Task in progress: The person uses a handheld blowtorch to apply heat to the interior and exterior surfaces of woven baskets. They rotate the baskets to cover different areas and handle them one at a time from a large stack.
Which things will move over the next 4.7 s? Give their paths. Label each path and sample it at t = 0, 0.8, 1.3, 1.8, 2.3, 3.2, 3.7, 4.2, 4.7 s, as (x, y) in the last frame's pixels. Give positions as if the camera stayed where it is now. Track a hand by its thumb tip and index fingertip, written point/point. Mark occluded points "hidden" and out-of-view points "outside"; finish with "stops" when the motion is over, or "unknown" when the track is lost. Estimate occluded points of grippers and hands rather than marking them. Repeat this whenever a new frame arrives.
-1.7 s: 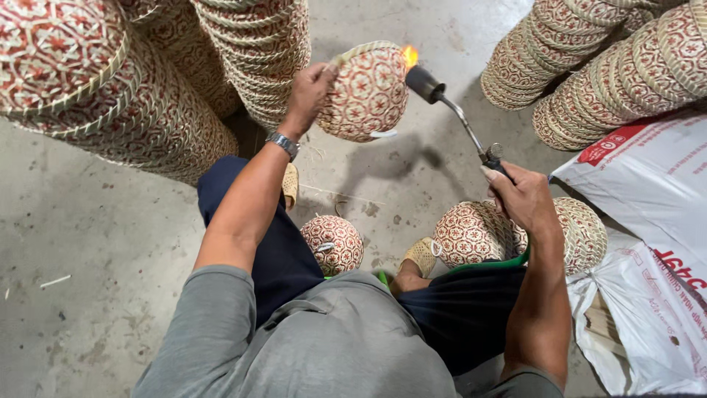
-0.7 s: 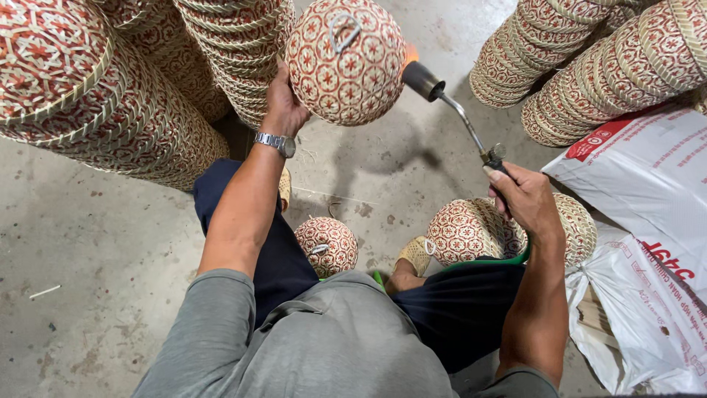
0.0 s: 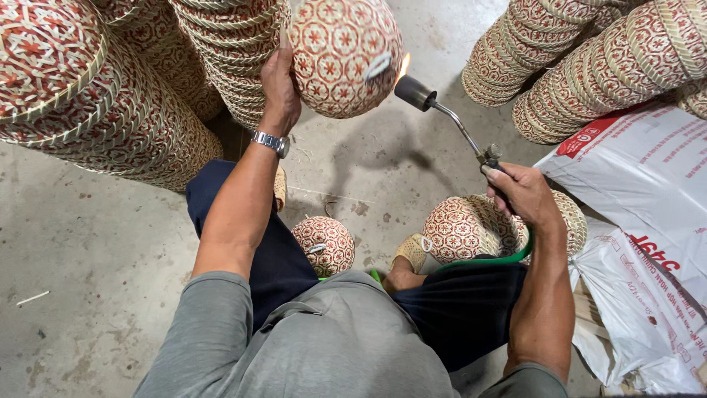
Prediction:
gas blowtorch with green hose: (458, 124) (439, 111) (425, 121) (461, 127) (482, 113) (482, 101) (436, 123) (454, 122) (496, 76)
red-patterned woven basket with white loop: (345, 55) (353, 66) (342, 55) (345, 54) (346, 59) (351, 72) (332, 59) (338, 61) (312, 35)
left hand: (282, 46)/(300, 46) (327, 64)/(335, 77) (303, 61)/(315, 58) (284, 54)/(302, 41) (289, 47)/(302, 51) (297, 51)/(306, 54) (295, 58)/(301, 58) (300, 60)/(309, 70) (243, 17)/(257, 17)
right hand: (488, 170)/(487, 189) (472, 155)/(478, 171) (458, 161)/(463, 169) (492, 170)/(496, 191) (513, 161)/(511, 180) (512, 145)/(515, 166) (473, 169)/(478, 182) (485, 162)/(491, 180) (506, 123)/(502, 143)

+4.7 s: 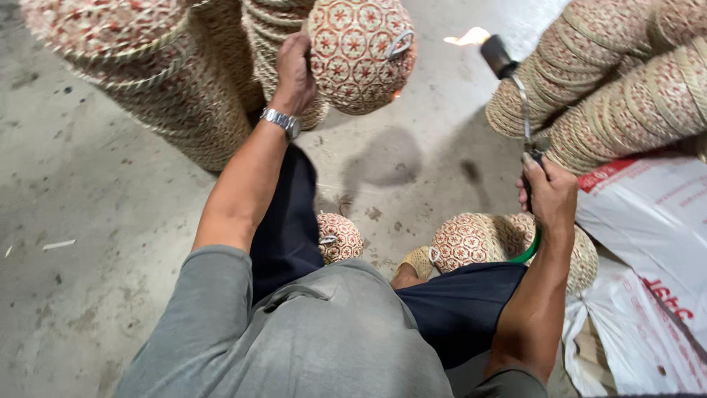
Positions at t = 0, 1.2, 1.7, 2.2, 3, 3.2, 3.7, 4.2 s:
gas blowtorch with green hose: (525, 116) (470, 138) (497, 125) (520, 142) (503, 138) (511, 134) (515, 138) (532, 150)
red-patterned woven basket with white loop: (360, 55) (264, 155) (289, 155) stops
red-patterned woven basket with white loop: (335, 240) (335, 240) (335, 240) (335, 240) (354, 262) (354, 263) (368, 245) (400, 75)
left hand: (302, 30)/(314, 32) (286, 178)/(264, 172) (278, 149)/(281, 146) (398, 224)/(398, 205) (355, 266)/(349, 265) (362, 246)/(354, 242) (363, 235)/(354, 235) (348, 61)/(346, 76)
right hand: (529, 160)/(522, 178) (480, 177)/(479, 194) (497, 169)/(498, 189) (513, 180)/(514, 188) (498, 183)/(505, 185) (503, 184)/(506, 191) (504, 181)/(513, 188) (529, 195)/(521, 212)

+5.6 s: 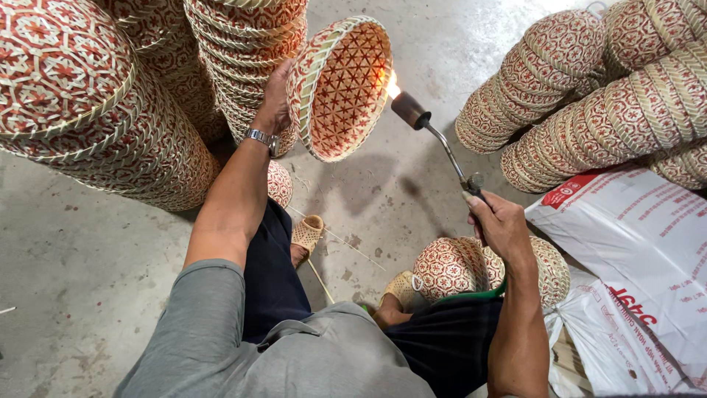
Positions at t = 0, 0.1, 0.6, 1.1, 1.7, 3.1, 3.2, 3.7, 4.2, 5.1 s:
gas blowtorch with green hose: (451, 155) (452, 145) (440, 137) (483, 103) (491, 119) (458, 136) (458, 128) (439, 135) (423, 153) (517, 114)
red-patterned woven basket with white loop: (340, 90) (342, 89) (355, 92) (404, 110) (417, 165) (373, 101) (374, 99) (378, 93) (373, 70) (438, 125)
left hand: (297, 63)/(311, 59) (297, 63)/(313, 58) (310, 70)/(328, 64) (355, 100)/(370, 90) (384, 143)/(386, 135) (335, 112)/(332, 77) (335, 111)/(333, 78) (345, 106)/(339, 82) (340, 100)/(320, 70) (392, 140)/(387, 120)
right hand: (471, 197)/(465, 202) (470, 188)/(468, 206) (454, 183)/(448, 187) (448, 148)/(452, 160) (470, 163)/(483, 173) (467, 176)/(469, 191) (469, 169)/(466, 184) (445, 171)/(448, 183) (438, 188)/(442, 203) (475, 155)/(476, 161)

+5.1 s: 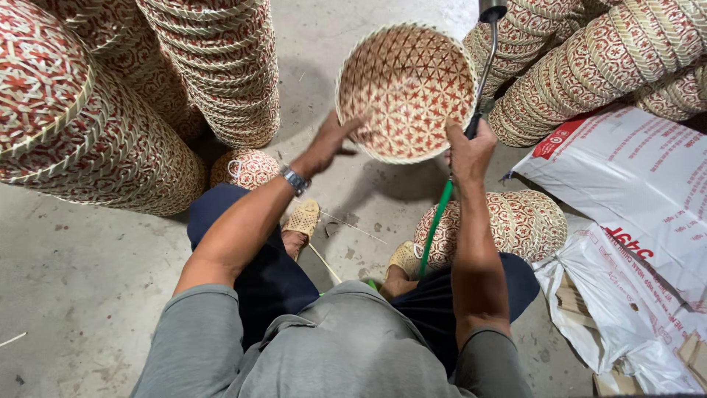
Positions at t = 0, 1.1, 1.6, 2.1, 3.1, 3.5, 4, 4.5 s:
gas blowtorch with green hose: (486, 69) (415, 115) (442, 117) (433, 127) (384, 130) (394, 123) (409, 124) (415, 96)
red-patterned woven basket with white loop: (405, 94) (352, 98) (347, 87) (332, 70) (350, 58) (351, 58) (345, 54) (360, 66)
left hand: (364, 117)/(357, 98) (310, 104)/(300, 76) (301, 98)/(298, 74) (290, 91)/(286, 72) (306, 88)/(296, 66) (308, 86)/(299, 66) (305, 83)/(295, 66) (316, 85)/(320, 79)
right hand: (450, 119)/(453, 124) (436, 158)/(443, 167) (456, 158)/(468, 177) (449, 167)/(461, 187) (405, 162)/(418, 173) (409, 156)/(424, 167) (421, 162)/(433, 176) (419, 140)/(425, 148)

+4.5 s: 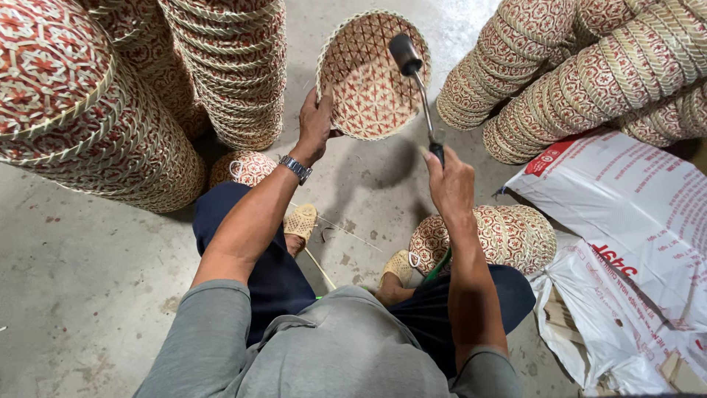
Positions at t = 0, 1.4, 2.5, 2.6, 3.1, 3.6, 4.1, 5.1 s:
gas blowtorch with green hose: (425, 108) (486, 138) (441, 137) (447, 132) (427, 148) (430, 158) (445, 144) (436, 146)
red-patterned woven basket with white loop: (373, 75) (359, 217) (332, 88) (331, 90) (327, 102) (326, 98) (322, 93) (321, 75)
left hand: (329, 91)/(332, 85) (345, 218)/(357, 211) (284, 46)/(287, 73) (279, 49)/(284, 75) (294, 60)/(282, 85) (283, 53)/(277, 79) (264, 47)/(277, 49) (260, 50)/(284, 56)
right hand: (426, 152)/(431, 159) (481, 175)/(478, 193) (470, 174)/(474, 188) (473, 170)/(476, 183) (460, 182)/(459, 179) (460, 190)/(463, 192) (473, 183)/(473, 190) (461, 185)/(464, 203)

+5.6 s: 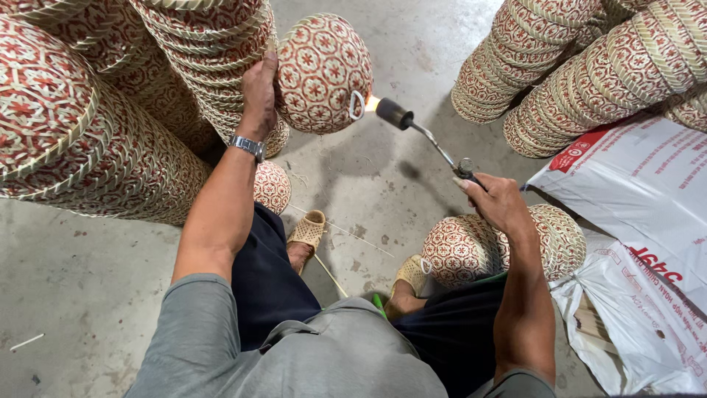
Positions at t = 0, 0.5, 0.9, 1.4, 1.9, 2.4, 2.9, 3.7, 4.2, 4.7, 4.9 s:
gas blowtorch with green hose: (437, 147) (423, 128) (426, 129) (417, 156) (433, 134) (461, 134) (472, 117) (462, 118) (457, 121) (451, 124) (455, 100)
red-patterned woven basket with white loop: (323, 74) (336, 79) (331, 70) (324, 63) (332, 58) (331, 59) (346, 95) (329, 72) (336, 80) (351, 67) (347, 96)
left hand: (269, 52)/(279, 76) (308, 70)/(317, 86) (290, 67)/(303, 65) (278, 70)/(291, 59) (276, 64)/(288, 50) (258, 48)/(274, 34) (295, 60)/(304, 75) (298, 55)/(307, 57) (323, 60)/(327, 63) (313, 54)/(323, 52) (315, 76)/(326, 82)
right hand: (461, 180)/(469, 195) (452, 165)/(458, 183) (443, 165)/(454, 180) (444, 189)/(450, 190) (462, 176)/(467, 190) (491, 176)/(495, 200) (501, 159)/(509, 183) (499, 153)/(508, 174) unknown

